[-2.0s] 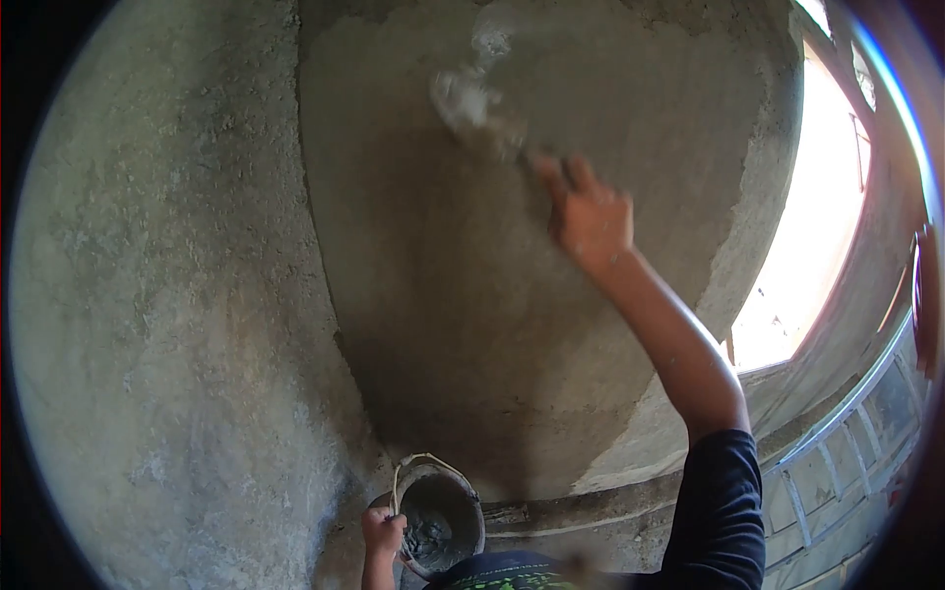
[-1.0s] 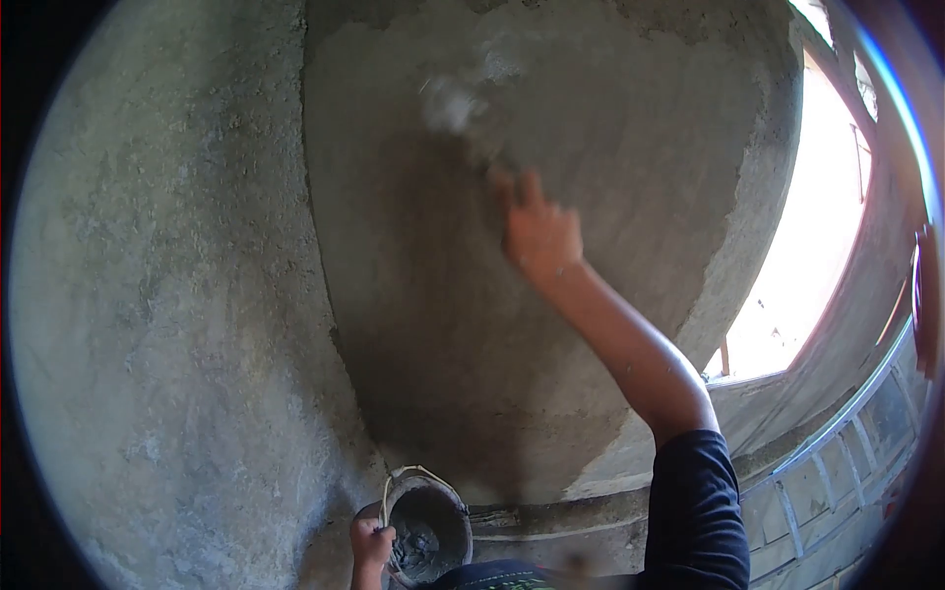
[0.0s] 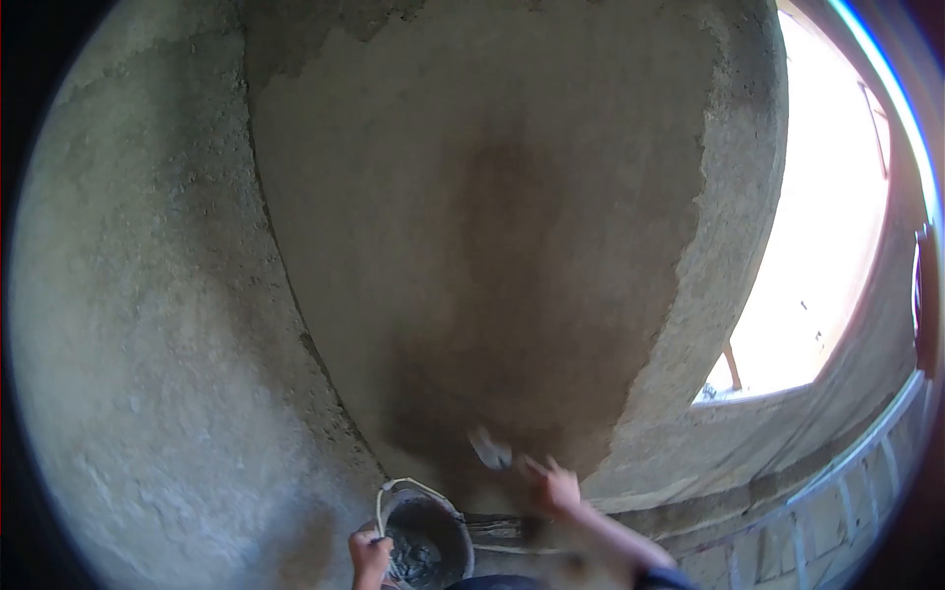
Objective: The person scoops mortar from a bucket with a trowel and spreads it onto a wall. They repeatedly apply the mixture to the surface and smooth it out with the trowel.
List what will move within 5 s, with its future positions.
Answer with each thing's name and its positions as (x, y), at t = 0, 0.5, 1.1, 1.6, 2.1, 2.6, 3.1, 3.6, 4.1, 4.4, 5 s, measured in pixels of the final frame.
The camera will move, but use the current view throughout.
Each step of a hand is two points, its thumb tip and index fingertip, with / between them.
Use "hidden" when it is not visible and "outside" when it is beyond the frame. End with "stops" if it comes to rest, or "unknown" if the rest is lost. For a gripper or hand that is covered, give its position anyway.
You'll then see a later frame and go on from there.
mortar bucket with wire handle: (425, 543) (498, 552) (521, 559) (496, 573) (478, 562) (494, 553) (490, 544) (404, 532) (377, 554) (389, 568) (405, 572)
pointed steel trowel: (499, 454) (573, 539) (564, 547) (553, 531) (545, 523) (558, 522) (579, 527) (455, 549) (396, 555) (408, 564) (403, 589)
left hand: (387, 544)/(385, 547) (458, 552)/(458, 557) (487, 565)/(482, 569) (450, 587)/(444, 588) (432, 577)/(432, 581) (451, 570)/(445, 578) (452, 543)/(447, 549) (368, 538)/(359, 547) (335, 552)/(323, 563) (347, 560)/(327, 565) (368, 552)/(354, 557)
right hand: (533, 489)/(523, 462) (605, 562)/(606, 560) (571, 557)/(567, 562) (557, 560)/(552, 567) (554, 560)/(549, 564) (561, 554)/(553, 561) (570, 546)/(570, 546) (511, 564)/(502, 547) (449, 564)/(443, 548) (460, 570)/(455, 561) (435, 588)/(439, 588)

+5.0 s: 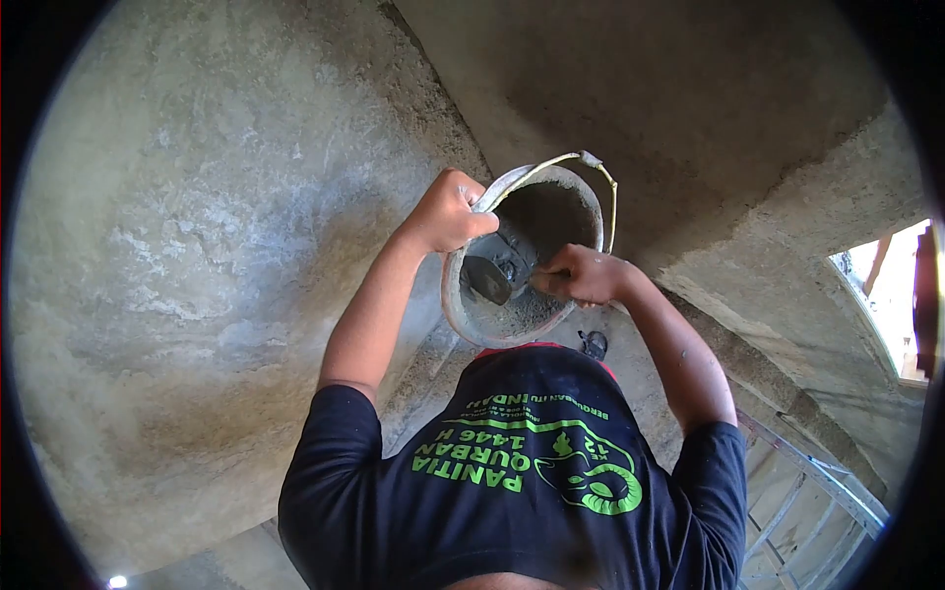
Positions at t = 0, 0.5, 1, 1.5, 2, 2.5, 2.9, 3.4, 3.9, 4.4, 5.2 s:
mortar bucket with wire handle: (521, 257) (517, 205) (540, 207) (539, 183) (559, 199) (563, 219) (564, 224) (557, 221) (548, 218) (554, 227) (547, 231)
pointed steel trowel: (505, 279) (572, 245) (579, 240) (644, 210) (662, 192) (774, 96) (834, 79) (669, 183) (682, 244) (701, 226) hidden
left hand: (484, 220)/(465, 225) (460, 199)/(448, 213) (484, 183)/(475, 197) (485, 165)/(477, 185) (507, 178)/(495, 196) (513, 195)/(497, 211) (512, 201)/(500, 218) (504, 204)/(498, 221) (504, 204)/(499, 224) (505, 208)/(495, 225) (498, 208)/(483, 221)
right hand: (543, 288)/(544, 288) (620, 283)/(608, 285) (631, 286)/(613, 288) (690, 274)/(662, 280) (717, 252)/(687, 266) (834, 215)/(787, 208) (886, 236)/(823, 187) (749, 271)/(699, 268) (725, 314)/(684, 319) (753, 322)/(709, 322) unknown

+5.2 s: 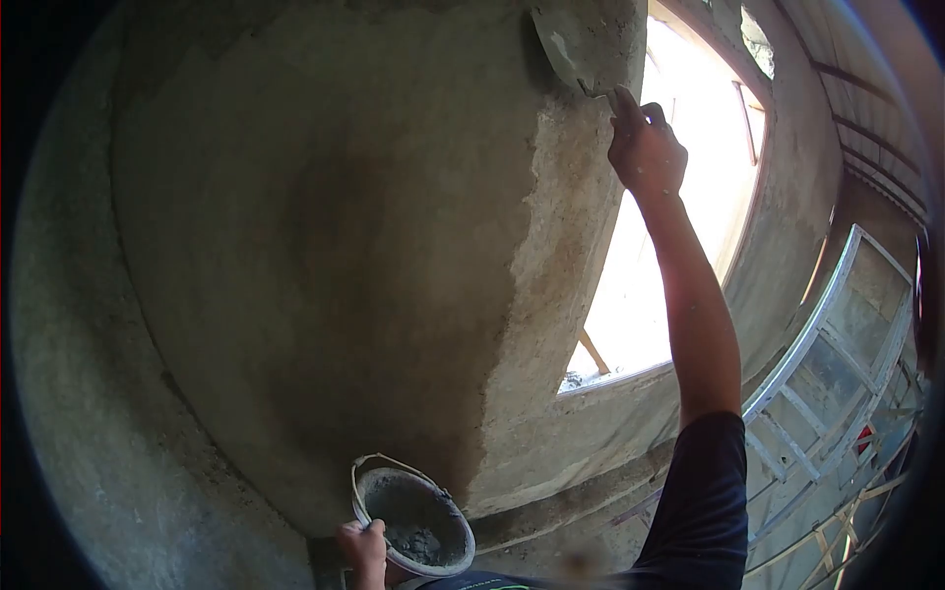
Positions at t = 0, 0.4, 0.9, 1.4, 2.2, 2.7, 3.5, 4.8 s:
pointed steel trowel: (571, 68) (534, 92) (555, 69) (538, 47) (480, 99) (537, 108) (423, 126) (496, 199)
right hand: (620, 125)/(618, 94) (578, 158)/(582, 125) (583, 128)/(590, 100) (579, 117)/(571, 80) (534, 161)/(528, 125) (563, 175)/(558, 142) (482, 191)/(470, 145) (547, 253)/(537, 224)

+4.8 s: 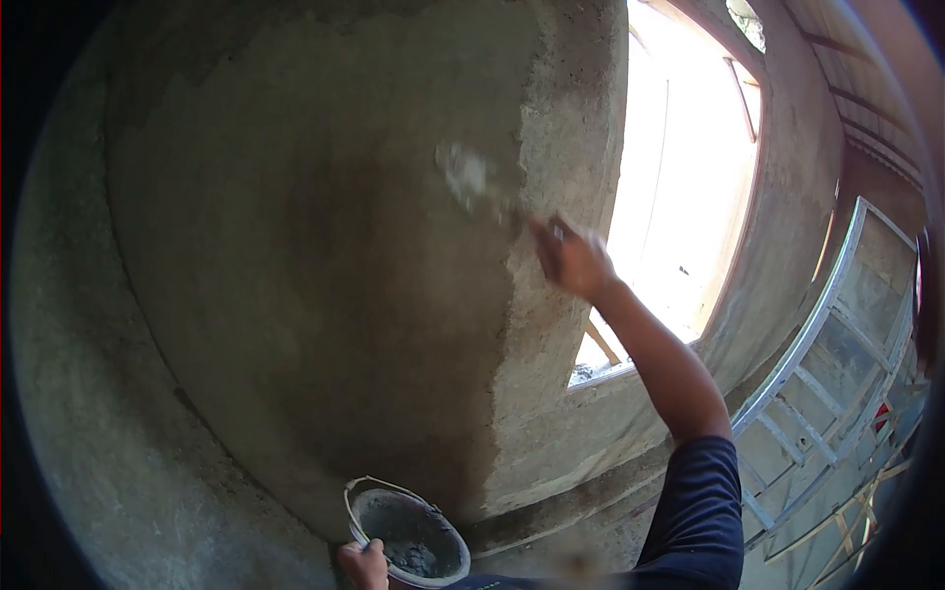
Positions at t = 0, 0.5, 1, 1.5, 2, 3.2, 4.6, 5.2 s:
mortar bucket with wire handle: (409, 537) (424, 534) (442, 530) (463, 528) (463, 528) (438, 521) (405, 489) (423, 467)
pointed steel trowel: (484, 193) (521, 40) (510, 99) (457, 298) (556, 75) (486, 502) (440, 491) (426, 489)
left hand: (376, 545)/(372, 554) (391, 545)/(390, 555) (412, 540)/(410, 550) (432, 542)/(434, 555) (436, 539)/(437, 551) (424, 531)/(421, 541) (383, 500)/(380, 507) (396, 468)/(387, 476)
right hand: (542, 246)/(529, 216) (552, 85)/(550, 63) (565, 151)/(555, 125) (520, 315)/(491, 298) (594, 130)/(586, 108) (505, 515)/(510, 514) (471, 488)/(457, 477) (466, 474)/(456, 470)

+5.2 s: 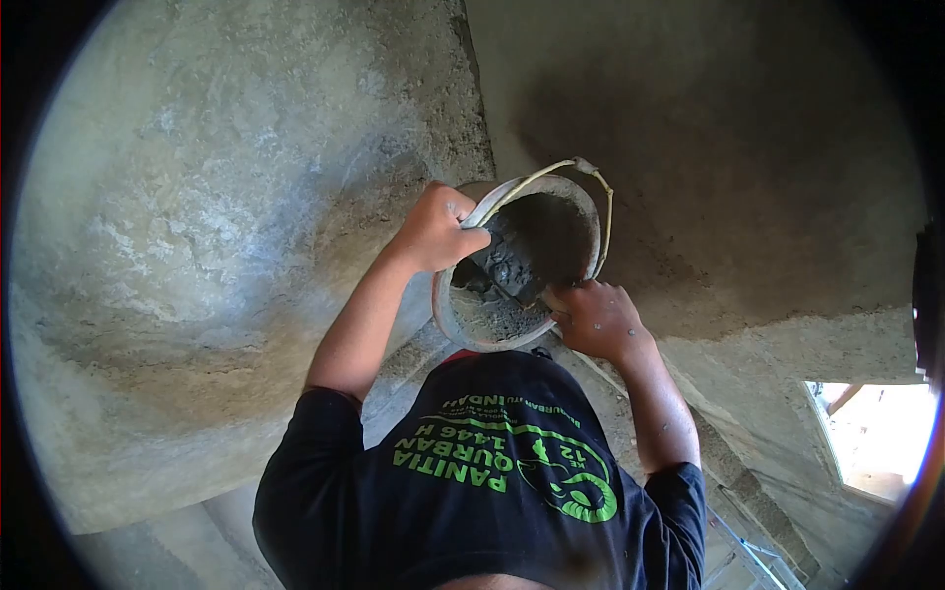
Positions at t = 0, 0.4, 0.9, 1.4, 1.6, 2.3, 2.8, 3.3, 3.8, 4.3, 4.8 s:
mortar bucket with wire handle: (514, 263) (535, 270) (522, 245) (476, 247) (452, 241) (427, 237) (423, 239) (410, 240) (416, 247) (411, 240) (404, 246)
pointed steel trowel: (505, 288) (518, 305) (582, 265) hidden hidden hidden hidden hidden hidden hidden hidden
left hand: (476, 235)/(455, 236) (506, 238)/(490, 240) (472, 222)/(465, 229) (441, 225)/(429, 233) (420, 222)/(408, 231) (398, 220)/(390, 227) (396, 224)/(386, 232) (387, 226)/(379, 234) (392, 234)/(382, 240) (387, 229)/(376, 237) (385, 232)/(374, 238)
right hand: (565, 320)/(563, 302) (566, 322)/(554, 305) (632, 317)/(607, 316) unknown

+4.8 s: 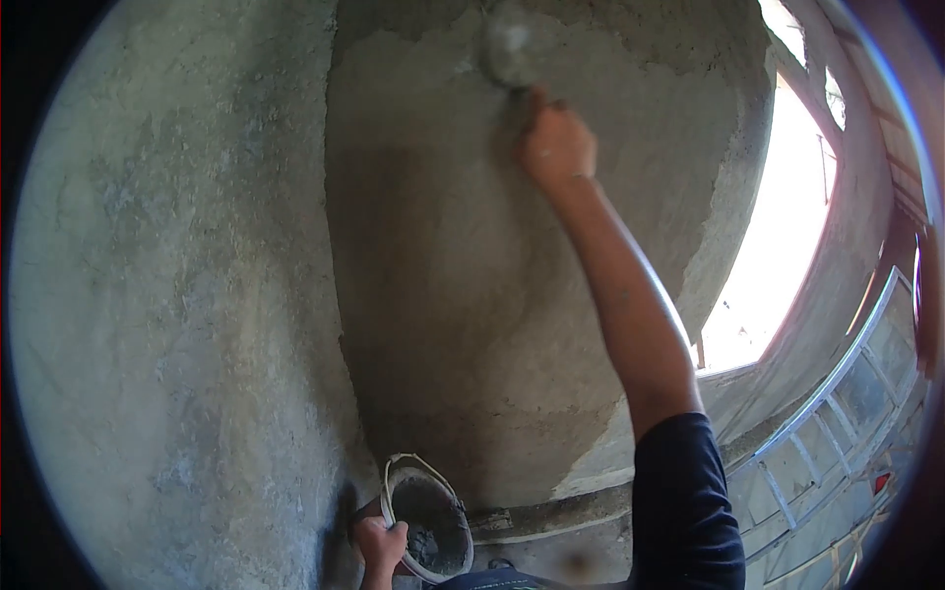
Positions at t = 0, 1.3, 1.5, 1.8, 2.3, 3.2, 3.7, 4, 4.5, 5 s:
mortar bucket with wire handle: (425, 525) (436, 521) (438, 519) (446, 516) (456, 508) (453, 490) (474, 476) (488, 479) (498, 479) (496, 480)
pointed steel trowel: (512, 59) (521, 98) (493, 187) (578, 99) (588, 63) (531, 417) (499, 491) (497, 499) (500, 502) (492, 513)
left hand: (400, 526)/(391, 536) (410, 525)/(402, 537) (412, 522)/(404, 535) (419, 520)/(411, 532) (431, 510)/(423, 521) (422, 495)/(421, 498) (442, 476)/(438, 490) (459, 479)/(449, 489) (472, 481)/(463, 490) (471, 479)/(463, 488)
right hand: (530, 137)/(535, 98) (574, 183)/(560, 136) (567, 253)/(544, 206) (599, 184)/(599, 141) (610, 133)/(614, 94) (576, 444)/(543, 451) (553, 474)/(538, 461) (549, 471)/(529, 469) (545, 481)/(531, 478) (532, 496)/(518, 495)

